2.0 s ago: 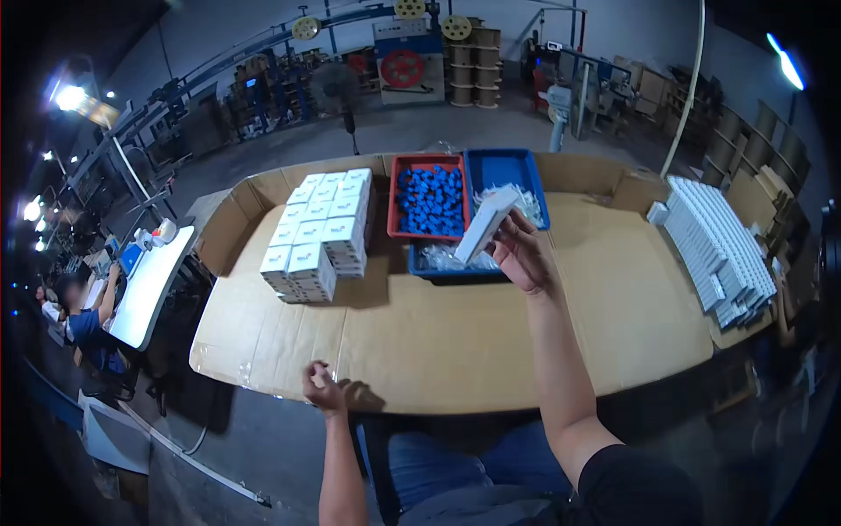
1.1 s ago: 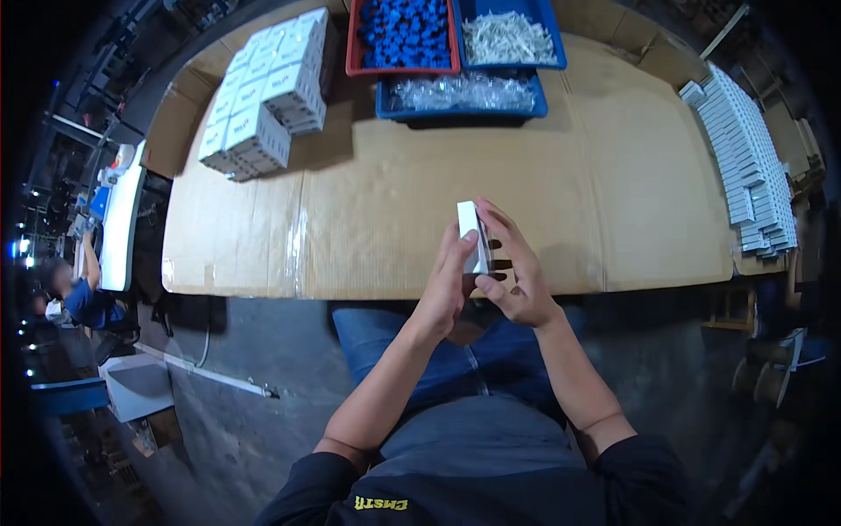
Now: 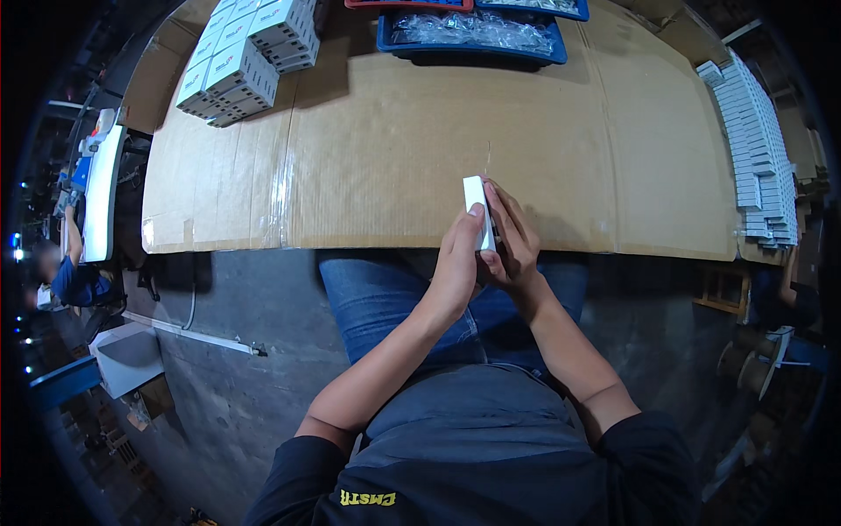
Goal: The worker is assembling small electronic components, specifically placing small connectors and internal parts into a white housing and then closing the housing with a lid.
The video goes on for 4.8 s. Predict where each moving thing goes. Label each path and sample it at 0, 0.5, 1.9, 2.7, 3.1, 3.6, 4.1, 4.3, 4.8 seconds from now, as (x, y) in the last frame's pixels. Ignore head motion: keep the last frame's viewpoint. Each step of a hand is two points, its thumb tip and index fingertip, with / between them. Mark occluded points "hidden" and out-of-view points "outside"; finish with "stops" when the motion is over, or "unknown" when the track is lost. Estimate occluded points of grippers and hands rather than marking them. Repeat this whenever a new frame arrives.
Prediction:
small white box: (478, 213) (485, 214) (471, 211) (463, 208) (462, 207) (463, 209) (460, 212) (445, 214) (440, 228)
left hand: (471, 207)/(496, 215) (479, 205)/(501, 218) (469, 211)/(465, 187) (474, 219)/(443, 169) (476, 221)/(445, 170) (478, 225)/(444, 173) (479, 245)/(430, 171) (455, 237)/(423, 178) (464, 259)/(424, 185)
right hand: (480, 253)/(489, 186) (499, 251)/(491, 188) (503, 255)/(481, 184) (483, 235)/(473, 200) (483, 236)/(473, 203) (485, 233)/(473, 203) (481, 212)/(460, 202) (458, 233)/(448, 205) (446, 236)/(438, 211)

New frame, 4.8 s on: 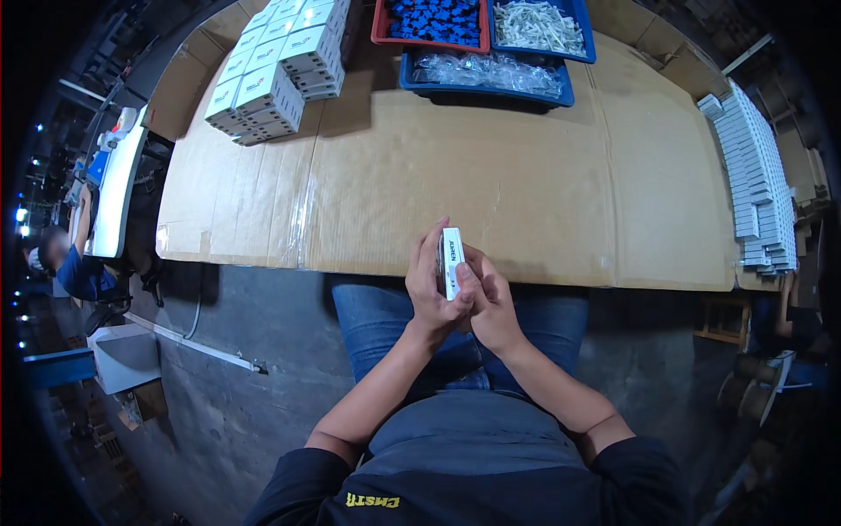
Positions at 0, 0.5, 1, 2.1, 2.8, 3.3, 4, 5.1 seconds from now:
small white box: (452, 260) (452, 270) (458, 278) (481, 263) (496, 269) (486, 249) (468, 239) (458, 240)
left hand: (474, 289)/(439, 220) (458, 300)/(442, 234) (461, 310)/(450, 242) (443, 241)/(491, 234) (481, 261)/(513, 277) (485, 252)/(452, 209) (474, 246)/(475, 228) (458, 248)/(464, 231)
right hand: (458, 268)/(451, 244) (473, 275)/(451, 292) (483, 282)/(458, 300) (471, 307)/(490, 245) (506, 311)/(501, 245) (539, 260)/(498, 213) (486, 265)/(482, 233) (482, 266)/(476, 232)

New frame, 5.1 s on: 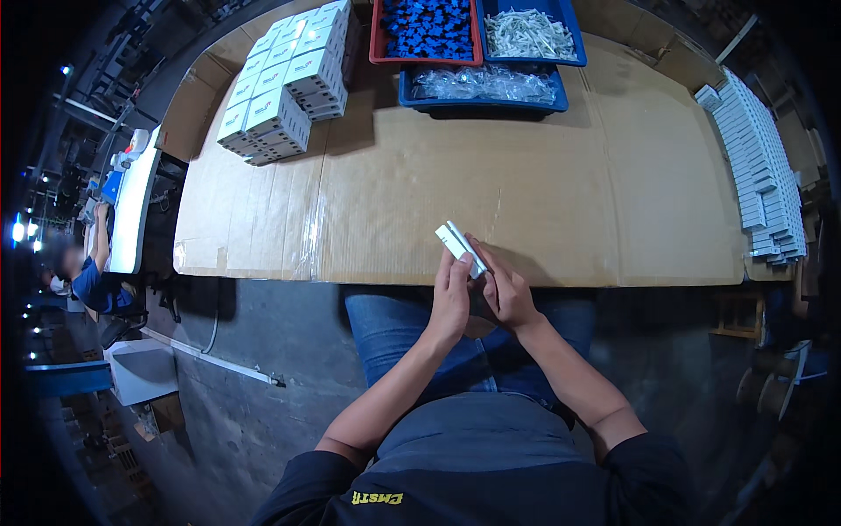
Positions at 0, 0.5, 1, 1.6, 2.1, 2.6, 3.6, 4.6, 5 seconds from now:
small white box: (461, 249) (477, 259) (465, 264) (465, 265) (461, 255) (460, 264) (473, 273) (503, 276) (502, 284)
left hand: (461, 256)/(467, 239) (493, 301)/(455, 217) (466, 263)/(454, 223) (474, 272)/(456, 227) (478, 277)/(444, 217) (469, 298)/(452, 227) (472, 298)/(464, 239) (480, 256)/(520, 257) (486, 268)/(521, 273)
right hand: (484, 272)/(477, 240) (490, 259)/(478, 250) (472, 282)/(473, 243) (477, 281)/(470, 250) (496, 252)/(482, 231) (459, 274)/(463, 246) (493, 278)/(466, 267) (494, 316)/(505, 246) (508, 325)/(507, 256)

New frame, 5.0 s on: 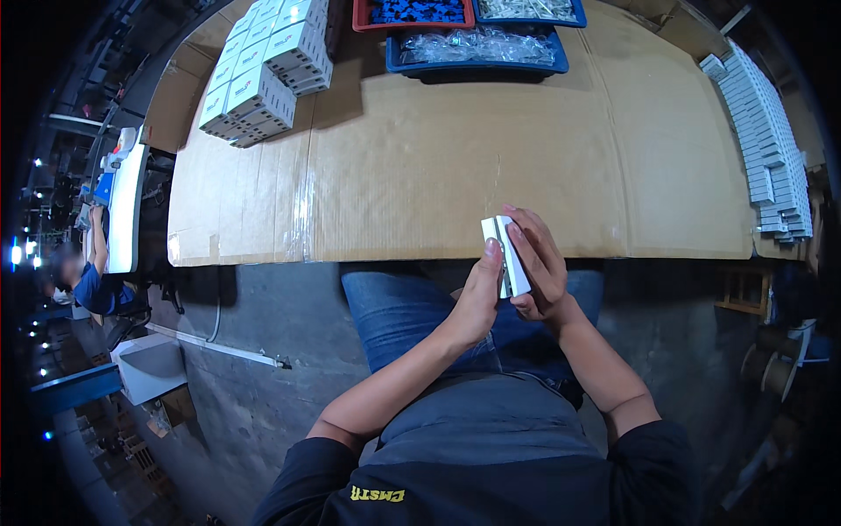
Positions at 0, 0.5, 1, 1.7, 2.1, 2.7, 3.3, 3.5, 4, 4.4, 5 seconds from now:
small white box: (505, 256) (489, 222) (468, 223) (466, 228) (463, 231) (458, 227) (445, 231) (439, 230) (438, 234) (456, 241) (452, 248)
left hand: (487, 240)/(524, 244) (512, 248)/(469, 192) (460, 220)/(480, 219) (461, 221)/(482, 225) (458, 227)/(481, 229) (478, 254)/(430, 193) (428, 232)/(436, 199) (414, 239)/(427, 198) (416, 250)/(426, 200) (462, 269)/(433, 196) (459, 275)/(443, 212)
right hand: (512, 302)/(509, 226) (543, 242)/(494, 194) (487, 253)/(482, 211) (489, 248)/(482, 217) (488, 251)/(478, 220) (503, 215)/(480, 216) (447, 270)/(461, 221) (444, 269)/(453, 223) (453, 269)/(456, 229) (465, 238)/(450, 232) (453, 254)/(453, 227)

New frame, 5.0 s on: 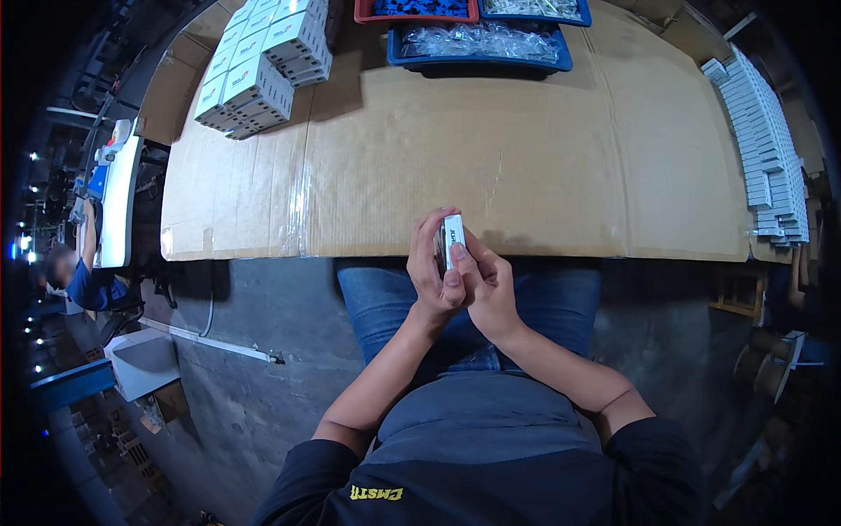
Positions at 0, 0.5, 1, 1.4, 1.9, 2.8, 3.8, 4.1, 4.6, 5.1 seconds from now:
small white box: (452, 245) (452, 255) (456, 258) (457, 260) (458, 245) (476, 240) (449, 244) (452, 243) (452, 227) (475, 245)
left hand: (460, 273)/(443, 208) (452, 279)/(442, 217) (458, 282)/(448, 222) (458, 285)/(445, 226) (454, 271)/(441, 199) (452, 219)/(495, 225) (472, 285)/(436, 202) (455, 267)/(441, 207) (481, 268)/(440, 198) (448, 228)/(491, 226)
right hand: (454, 251)/(452, 224) (463, 257)/(452, 230) (477, 253)/(453, 272) (478, 253)/(457, 281) (491, 235)/(458, 222) (470, 277)/(477, 213) (454, 249)/(448, 219) (465, 256)/(456, 224) (470, 240)/(456, 215) (464, 289)/(474, 213)

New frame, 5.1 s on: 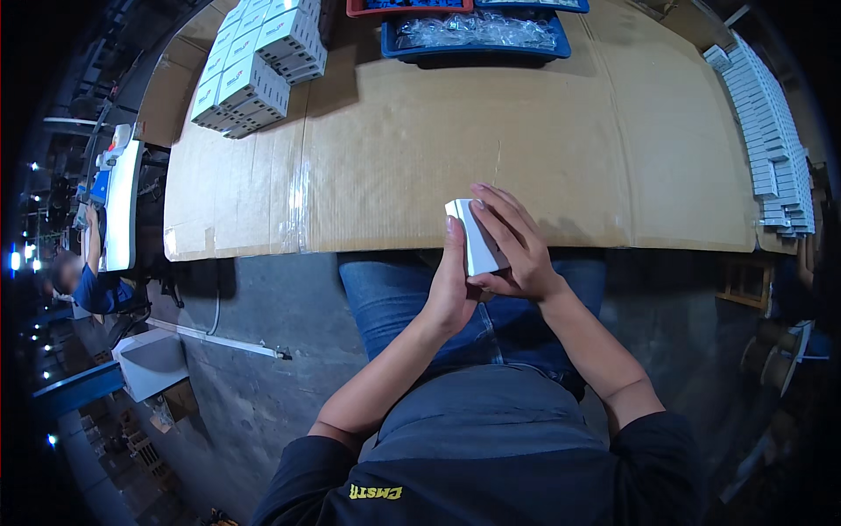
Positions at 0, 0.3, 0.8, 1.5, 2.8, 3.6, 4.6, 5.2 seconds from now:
small white box: (476, 237) (476, 238) (474, 213) (460, 207) (482, 210) (463, 212) (455, 227) (445, 238)
left hand: (447, 220)/(492, 217) (447, 222)/(488, 223) (476, 221)/(434, 185) (461, 209)/(461, 190) (497, 252)/(456, 178) (471, 231)/(449, 179) (471, 272)/(441, 186) (434, 271)/(429, 201)
right hand: (464, 282)/(473, 204) (478, 282)/(481, 205) (513, 210)/(491, 172) (485, 229)/(477, 198) (499, 207)/(484, 199) (476, 247)/(475, 200) (451, 242)/(457, 208) (446, 258)/(449, 219)

